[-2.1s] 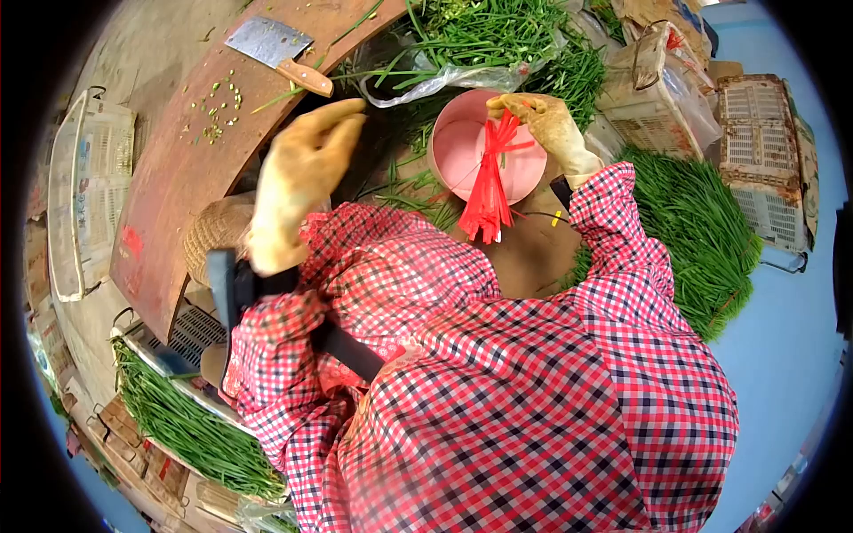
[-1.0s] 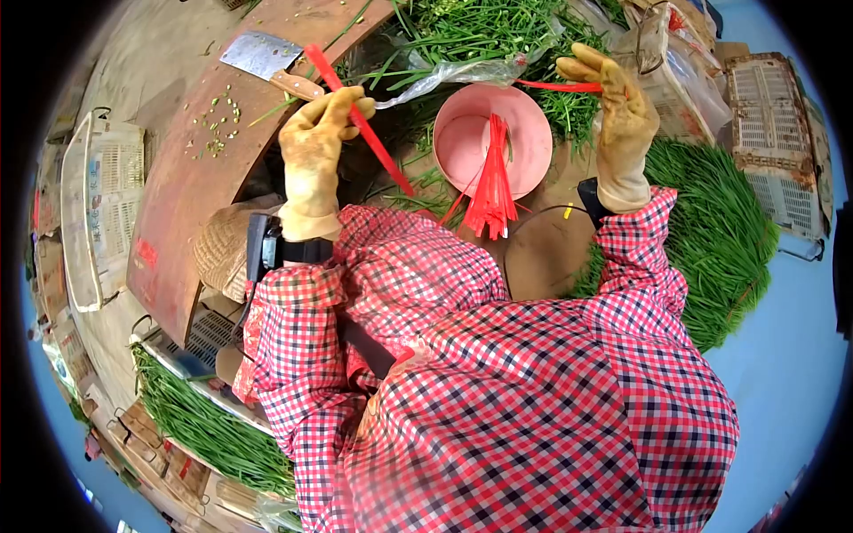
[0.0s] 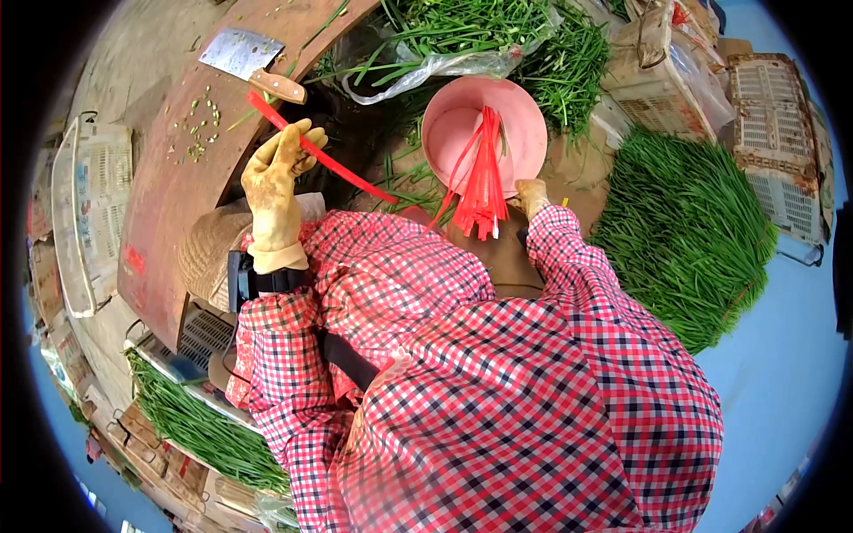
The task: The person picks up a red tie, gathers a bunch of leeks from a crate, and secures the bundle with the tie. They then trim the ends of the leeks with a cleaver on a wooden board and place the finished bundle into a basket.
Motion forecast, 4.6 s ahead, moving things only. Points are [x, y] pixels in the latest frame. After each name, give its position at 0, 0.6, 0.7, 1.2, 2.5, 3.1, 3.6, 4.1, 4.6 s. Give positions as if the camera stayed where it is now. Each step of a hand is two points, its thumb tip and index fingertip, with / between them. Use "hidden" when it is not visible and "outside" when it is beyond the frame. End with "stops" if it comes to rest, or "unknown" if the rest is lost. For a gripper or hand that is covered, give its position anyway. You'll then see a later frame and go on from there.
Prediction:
red tie strip: [320, 156] [317, 154] [316, 156] [314, 156] [319, 145] [179, 195] [152, 236] [146, 237] [161, 208]
bunch of red ties: [482, 183] [511, 205] [514, 189] [530, 192] [503, 174] [503, 174] [503, 174] hidden hidden
pink plastic bucket: [484, 137] [531, 167] [537, 158] [561, 171] [472, 198] [472, 198] [472, 198] [472, 198] hidden
left hand: [290, 129]/[305, 125] [288, 130]/[304, 126] [286, 130]/[302, 126] [283, 128]/[300, 126] [293, 125]/[311, 118] [142, 192]/[170, 170] [100, 255]/[114, 226] [115, 228]/[131, 212] [156, 204]/[147, 211]
right hand: [508, 205]/[519, 189] [542, 221]/[539, 219] [546, 210]/[546, 208] [576, 226]/[579, 222] [588, 194]/[584, 197] [110, 179]/[118, 166] [152, 214]/[104, 217] [166, 266]/[153, 263] [195, 232]/[211, 215]

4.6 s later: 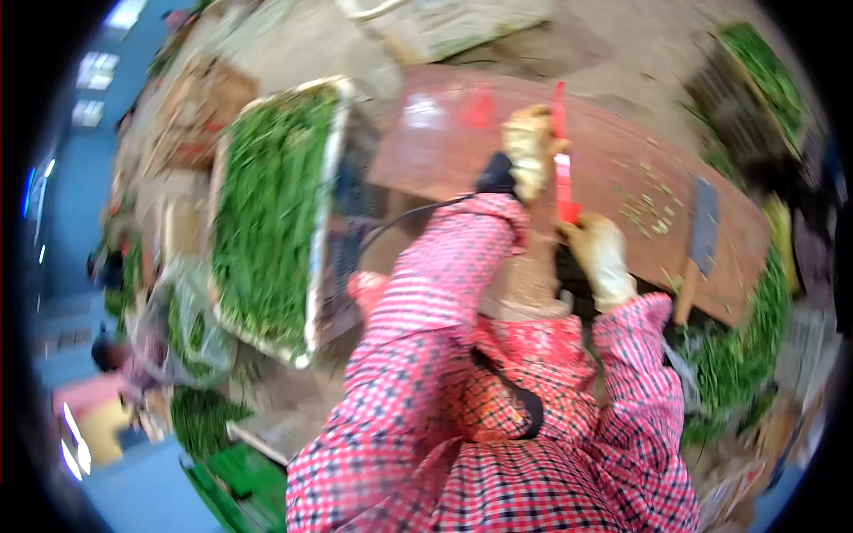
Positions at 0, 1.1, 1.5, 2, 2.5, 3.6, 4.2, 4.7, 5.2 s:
red tie strip: [562, 157] [525, 135] stops
bunch of green leeks: hidden hidden hidden hidden hidden [231, 239] [236, 241] [227, 255] [220, 267]
left hand: [563, 145]/[551, 132] [233, 328]/[230, 324] [268, 335]/[261, 333] [259, 335]/[255, 332] [248, 311]/[234, 312] [259, 287]/[246, 287] [223, 299]/[204, 303] [225, 292]/[209, 283] [218, 290]/[206, 278]
right hand: [561, 223]/[574, 233] [302, 301]/[270, 278] [275, 331]/[243, 322] [264, 311]/[243, 300] [226, 248]/[217, 240] [240, 275]/[226, 264] [242, 270]/[230, 267] [231, 273]/[205, 273] [230, 275]/[206, 278]

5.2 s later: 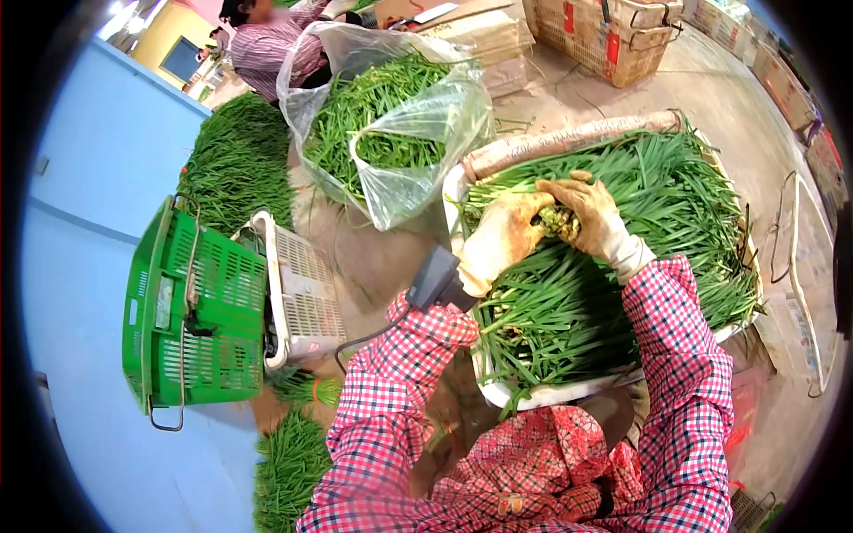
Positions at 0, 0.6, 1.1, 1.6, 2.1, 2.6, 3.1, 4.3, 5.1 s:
bunch of green leeks: [580, 224] [597, 217] [671, 176] [646, 233] [799, 300] hidden [647, 530] hidden hidden
left hand: [544, 227]/[555, 197] [531, 234]/[526, 190] [535, 233]/[527, 195] [543, 215]/[519, 172] [519, 205]/[510, 178] [635, 488]/[679, 420] outside/[633, 523] outside unknown
right hand: [557, 228]/[541, 184] [568, 213]/[561, 182] [715, 140]/[715, 97] [649, 222]/[658, 172] unknown

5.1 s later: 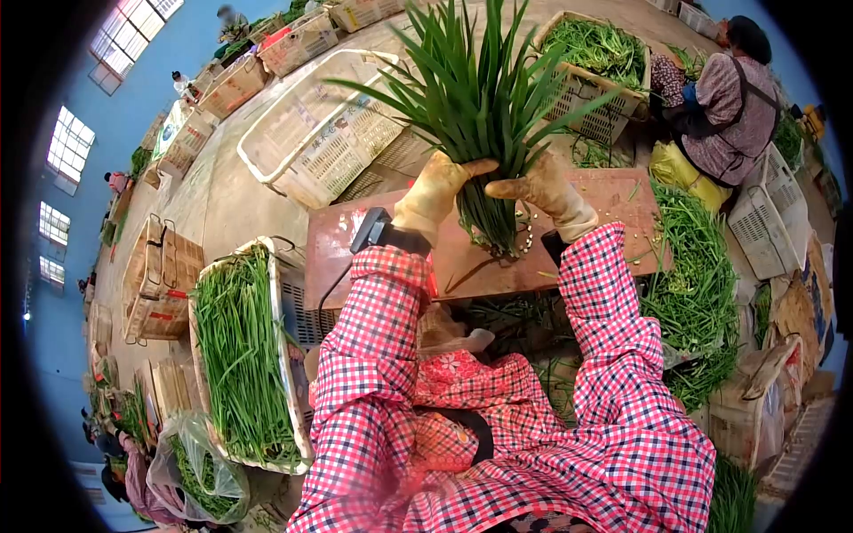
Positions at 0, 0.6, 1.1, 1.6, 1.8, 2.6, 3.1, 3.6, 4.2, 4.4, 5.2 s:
bunch of green leeks: [486, 140] [481, 142] [491, 123] [503, 129] [533, 133] [428, 222] [421, 193] [384, 182] [370, 206] [372, 215] [355, 282]
left hand: [495, 171]/[498, 150] [455, 176]/[474, 155] [499, 189]/[490, 155] [461, 191]/[442, 137] [455, 212]/[424, 153] [480, 176]/[486, 124] [402, 124]/[404, 111] [299, 113]/[316, 114] [282, 143]/[298, 141] [280, 152]/[304, 143] [248, 214]/[263, 208]
right hand: [490, 183]/[485, 144] [473, 164]/[480, 117] [471, 135]/[476, 118] [503, 107]/[510, 93] [516, 132]/[509, 118] [402, 116]/[400, 78] [412, 308]/[365, 237] [509, 400]/[503, 386] [560, 320]/[558, 308] [535, 283]/[548, 224] [518, 322]/[509, 321]

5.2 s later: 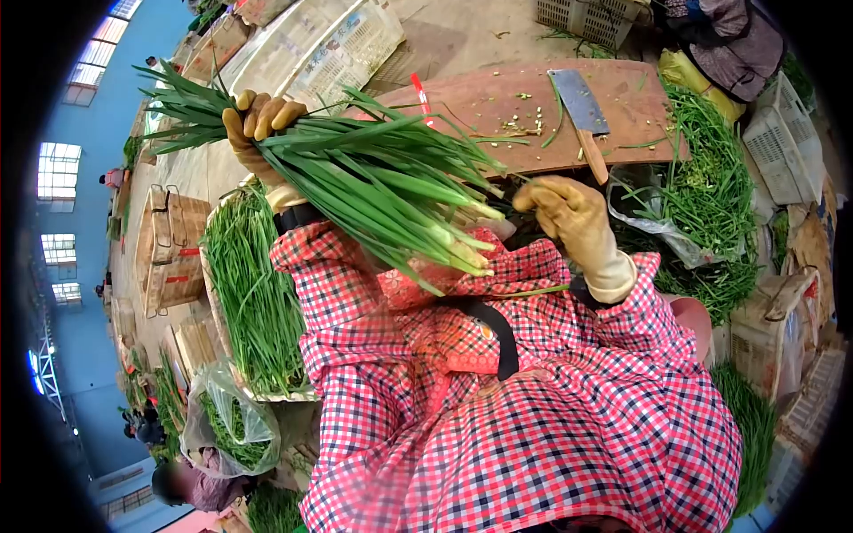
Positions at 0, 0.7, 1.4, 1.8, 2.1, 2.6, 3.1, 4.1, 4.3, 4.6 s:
bunch of green leeks: [346, 167] [348, 190] [365, 191] [365, 197] [368, 196] [369, 195] [376, 205] [345, 225] [349, 218] [356, 221]
left hand: [221, 118]/[236, 107] [219, 141]/[230, 130] [250, 149]/[264, 135] [238, 166]/[248, 153] [240, 173]/[247, 158] [246, 176]/[255, 161] [250, 184]/[260, 171] [225, 207]/[230, 202] [230, 202]/[236, 194] [246, 188]/[257, 172]
right hand: [535, 195]/[525, 196] [526, 231]/[512, 183] [471, 233]/[461, 206] [474, 220]/[471, 189] [479, 213]/[467, 178] [456, 229]/[455, 186] [490, 233]/[480, 196] [562, 254]/[552, 237] [543, 237]/[543, 179] [505, 219]/[495, 199]

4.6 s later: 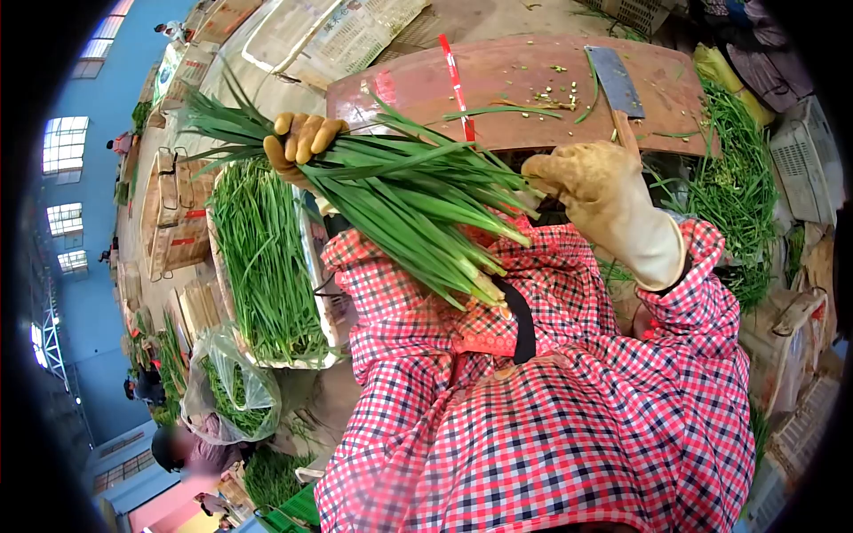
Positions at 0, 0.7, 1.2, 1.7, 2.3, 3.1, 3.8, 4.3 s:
bunch of green leeks: [380, 184] [404, 155] [407, 156] [385, 165] [390, 176] [378, 209] [394, 200] [405, 126]
left hand: [261, 145]/[274, 128] [309, 101]/[350, 112] [303, 103]/[327, 84] [266, 151]/[281, 131] [260, 164]/[270, 155] [256, 204]/[266, 198] [257, 177]/[268, 163] [288, 122]/[296, 111]
right hand: [542, 195]/[534, 173] [351, 72]/[356, 93] [349, 28]/[363, 41] [517, 176]/[528, 153] [562, 187]/[567, 182] [569, 149]/[559, 146] [545, 122]/[527, 122] [554, 193]/[542, 143]

